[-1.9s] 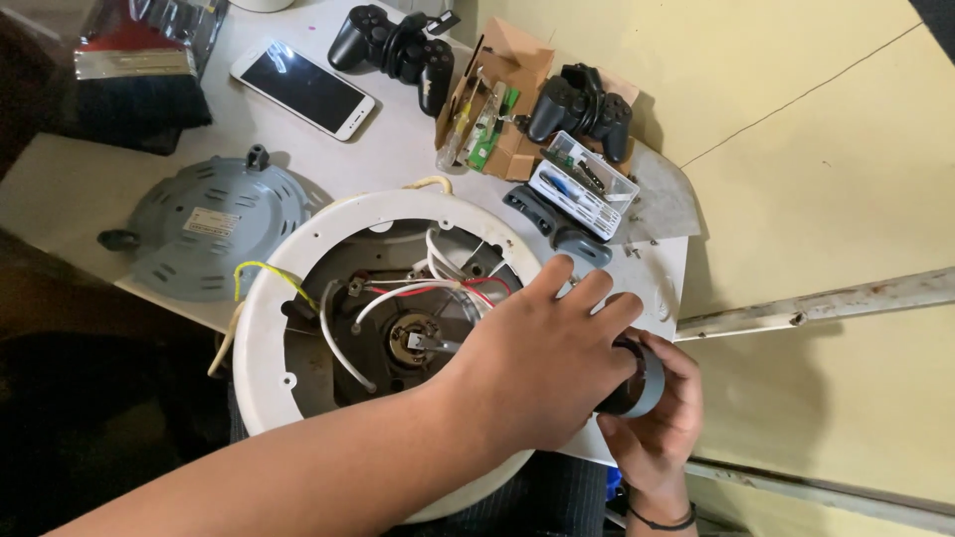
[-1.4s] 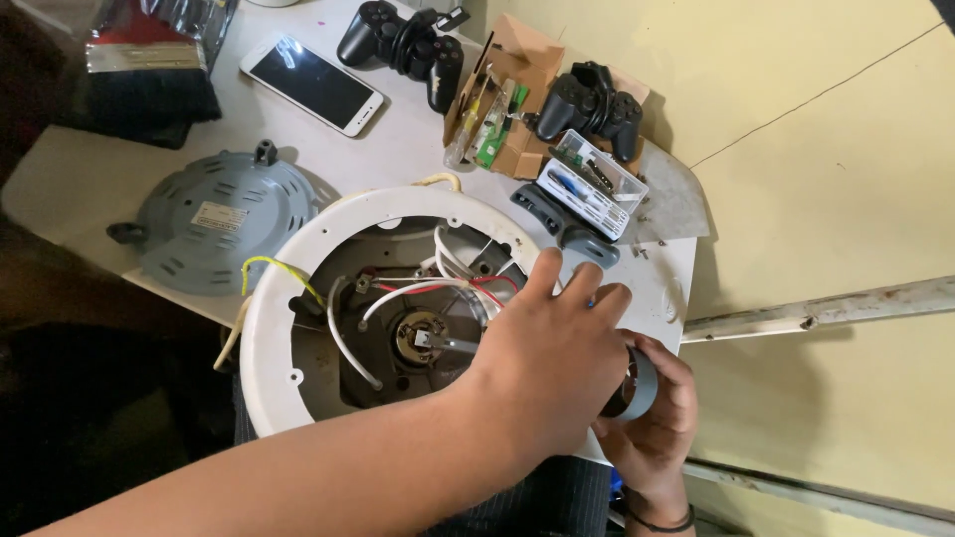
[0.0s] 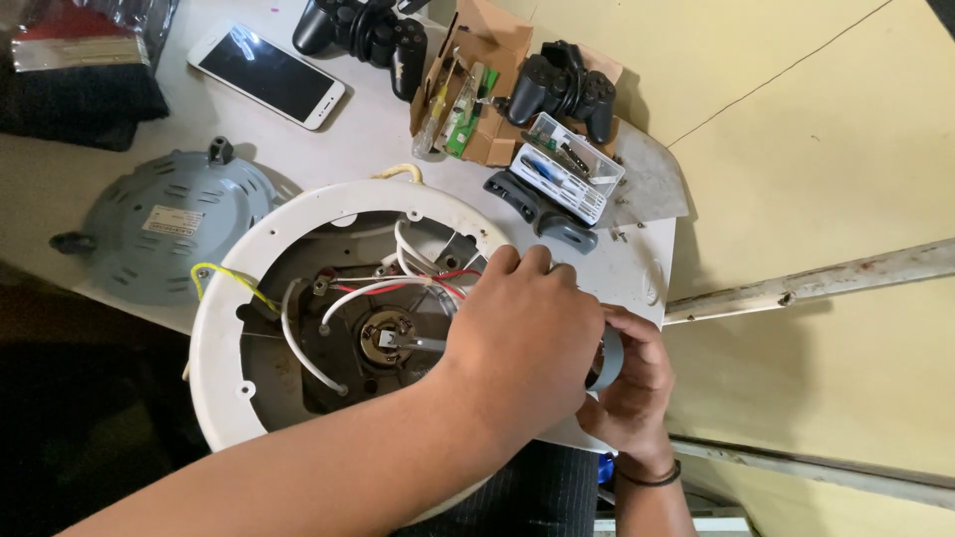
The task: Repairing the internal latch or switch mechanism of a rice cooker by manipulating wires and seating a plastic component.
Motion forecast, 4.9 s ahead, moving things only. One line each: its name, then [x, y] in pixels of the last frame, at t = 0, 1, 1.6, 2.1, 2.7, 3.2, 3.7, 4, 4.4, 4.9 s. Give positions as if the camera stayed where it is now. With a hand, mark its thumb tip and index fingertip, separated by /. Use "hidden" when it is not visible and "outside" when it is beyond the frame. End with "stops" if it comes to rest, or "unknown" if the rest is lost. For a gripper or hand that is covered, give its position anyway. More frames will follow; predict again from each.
white rice cooker body: [361, 346] [362, 350] [365, 351] [388, 353] [410, 349] [371, 343] [368, 351] [363, 354] [358, 352] [381, 354]
grey plastic switch panel: [607, 358] [618, 353] [598, 357] [592, 340] [596, 351] [590, 366] [598, 358] [595, 359] stops
left hand: [566, 334]/[562, 344] [568, 374]/[581, 340] [560, 358]/[574, 353] [610, 381]/[618, 323] [594, 411]/[607, 307] [538, 459]/[564, 407] [526, 446]/[557, 369] [543, 432]/[550, 374] [542, 443]/[538, 376] [577, 471]/[561, 399]
right hand: [571, 379]/[604, 318] [585, 393]/[623, 310] [588, 380]/[623, 329] [573, 391]/[629, 349] [566, 388]/[610, 307] [575, 404]/[597, 324] [576, 389]/[620, 312] [590, 385]/[608, 315] [592, 389]/[604, 322] [565, 395]/[593, 311]

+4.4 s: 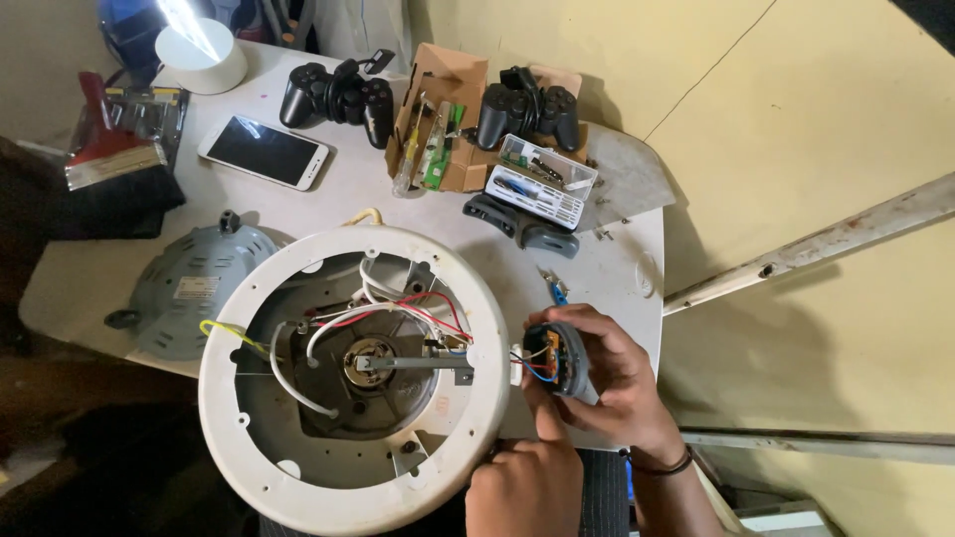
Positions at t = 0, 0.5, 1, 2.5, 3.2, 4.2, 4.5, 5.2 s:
white rice cooker body: [355, 379] [356, 376] [346, 376] [365, 366] [352, 371] [328, 376] [328, 375] [270, 407]
grey plastic switch panel: [561, 359] [551, 353] [556, 349] [512, 365] [524, 353] [509, 354] [507, 356] [441, 413]
left hand: [539, 445]/[526, 381] [554, 464]/[526, 398] [519, 469]/[459, 391] [503, 427]/[465, 386] [427, 401]/[441, 355] [429, 358]/[406, 347] [401, 352]/[397, 358] [462, 412]/[378, 389]
right hand: [553, 385]/[555, 320] [535, 394]/[546, 312] [532, 398]/[550, 304] [516, 404]/[522, 326] [517, 398]/[528, 328] [498, 392]/[511, 320] [498, 396]/[510, 324] [447, 444]/[461, 378]

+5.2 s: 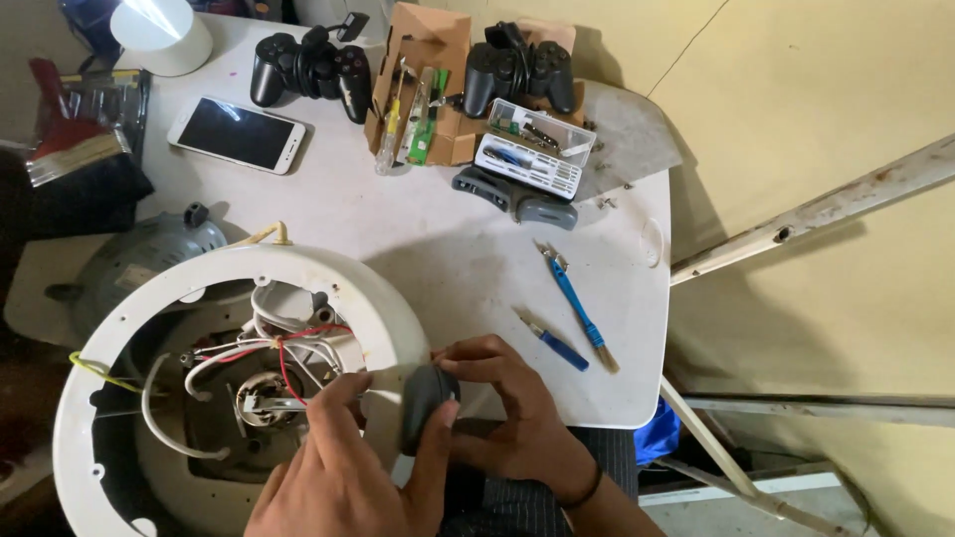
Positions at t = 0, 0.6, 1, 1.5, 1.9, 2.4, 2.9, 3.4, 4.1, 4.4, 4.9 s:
white rice cooker body: [239, 410] [279, 311] [253, 300] [246, 314] [235, 317] [236, 318] [235, 317] [230, 322] [235, 319] [235, 327] [240, 326]
grey plastic switch panel: [427, 406] [412, 386] [386, 384] [386, 388] [387, 388] [391, 386] [391, 385] [380, 399] [391, 397] [380, 389] [380, 378]
left hand: [449, 404]/[359, 383] [426, 416]/[371, 338] [403, 429]/[347, 329] [394, 420]/[333, 350] [384, 426]/[324, 346] [389, 427]/[327, 345] [389, 429]/[327, 348] [388, 427]/[327, 353] [386, 431]/[329, 352] [379, 439]/[330, 355] [384, 430]/[331, 356]
right hand: [435, 438]/[445, 368] [420, 410]/[448, 351] [389, 422]/[422, 353] [404, 407]/[423, 362] [397, 411]/[428, 361] [413, 403]/[431, 358] [411, 406]/[426, 359] [410, 420]/[415, 371] [419, 403]/[410, 373] [415, 396]/[408, 371] [422, 393]/[418, 365]

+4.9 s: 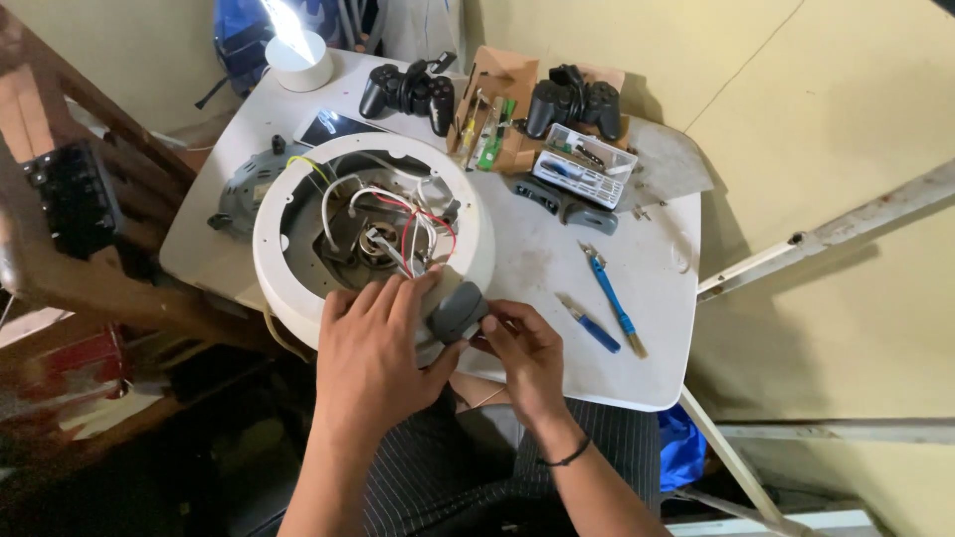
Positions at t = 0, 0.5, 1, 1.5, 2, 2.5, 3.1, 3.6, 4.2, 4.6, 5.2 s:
white rice cooker body: [373, 246] [382, 255] [379, 254] [373, 254] [368, 248] [362, 249] [358, 250] [359, 247] [366, 245] [354, 243] [372, 248]
grey plastic switch panel: [457, 312] [454, 312] [457, 319] [455, 334] [457, 316] [472, 322] [451, 319] [452, 317] [456, 317] [455, 340] [451, 332]
left hand: [461, 343]/[431, 278] [452, 358]/[437, 278] [455, 365]/[436, 279] [445, 365]/[432, 279] [440, 375]/[436, 282] [425, 370]/[427, 296] [446, 343]/[431, 290] [445, 332]/[428, 307] [456, 327]/[430, 303] [443, 355]/[418, 314] [363, 242]/[368, 248]
right hand: [489, 324]/[485, 308] [465, 324]/[503, 264] [470, 331]/[503, 272] [454, 366]/[484, 316] [464, 345]/[486, 295] [445, 353]/[491, 299] [457, 342]/[484, 302] [448, 350]/[488, 304] [471, 336]/[497, 279] [467, 349]/[478, 315] [451, 355]/[474, 311]

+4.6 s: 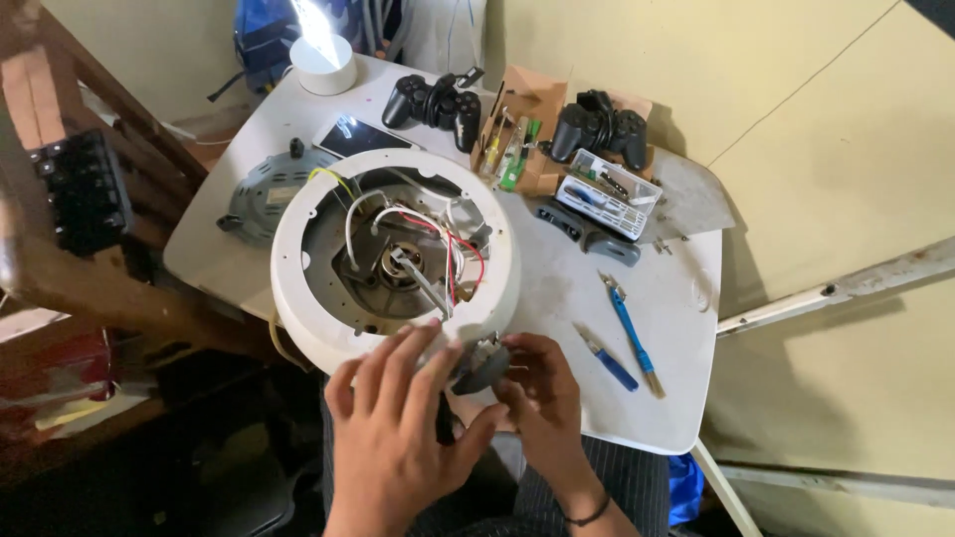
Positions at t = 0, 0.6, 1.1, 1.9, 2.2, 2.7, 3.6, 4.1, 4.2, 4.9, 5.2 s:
white rice cooker body: [395, 265] [402, 265] [399, 266] [400, 267] [397, 267] [399, 266] [393, 267] [395, 268] [397, 267] [421, 267] [421, 268]
grey plastic switch panel: [482, 368] [481, 361] [481, 369] [495, 365] [495, 360] [496, 356] [498, 358] [498, 358] [499, 355] [489, 372] [493, 377]
left hand: [482, 392]/[457, 346] [393, 260]/[397, 265] [424, 275]/[394, 270] [421, 278]/[397, 267] [422, 277]/[390, 254] [410, 277]/[389, 267] [382, 269]/[381, 251] [394, 288]/[398, 251] [402, 314]/[416, 274] [494, 390]/[468, 377] [496, 399]/[473, 380]
right hand: [495, 379]/[508, 344] [477, 385]/[507, 341] [451, 387]/[519, 327] [469, 392]/[523, 330] [474, 387]/[527, 323] [471, 386]/[526, 322] [474, 385]/[527, 322] [479, 387]/[538, 324] [480, 383]/[541, 325] [519, 377]/[506, 352] [509, 395]/[502, 357]

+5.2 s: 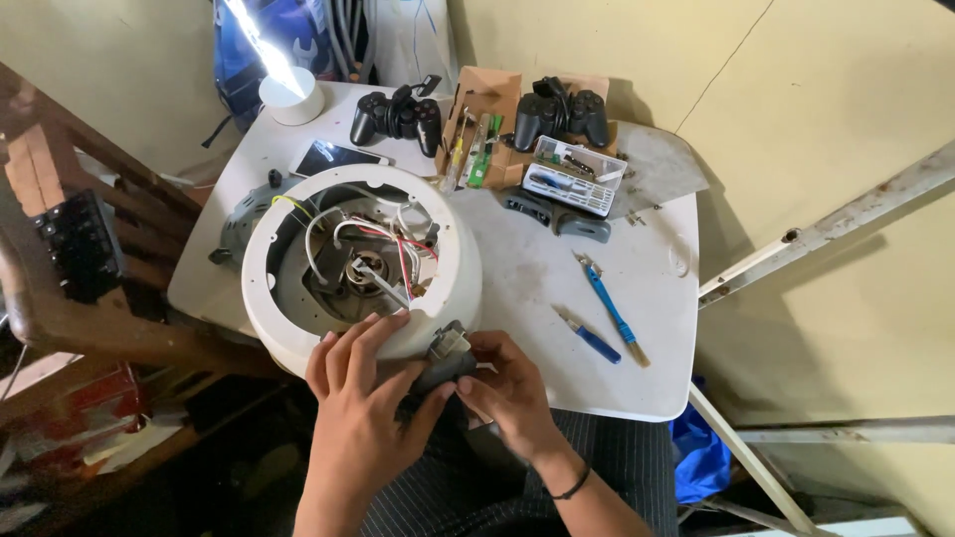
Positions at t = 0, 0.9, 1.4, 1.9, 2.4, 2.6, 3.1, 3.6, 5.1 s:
white rice cooker body: [361, 274] [347, 288] [333, 307] [327, 317] [328, 321] [332, 319] [333, 319] [339, 314] [344, 314]
left hand: [447, 387]/[426, 372] [444, 385]/[411, 376] [450, 389]/[407, 382] [450, 404]/[404, 386] [450, 414]/[409, 384] [452, 412]/[415, 384] [451, 413]/[416, 384] [446, 398]/[419, 376] [442, 364]/[416, 360]
right hand: [463, 382]/[459, 347] [447, 339]/[439, 334] [437, 332]/[441, 349] [441, 332]/[440, 359] [435, 340]/[442, 346] [440, 331]/[448, 344] [432, 331]/[443, 341] [432, 332]/[439, 337] [436, 380]/[494, 328]

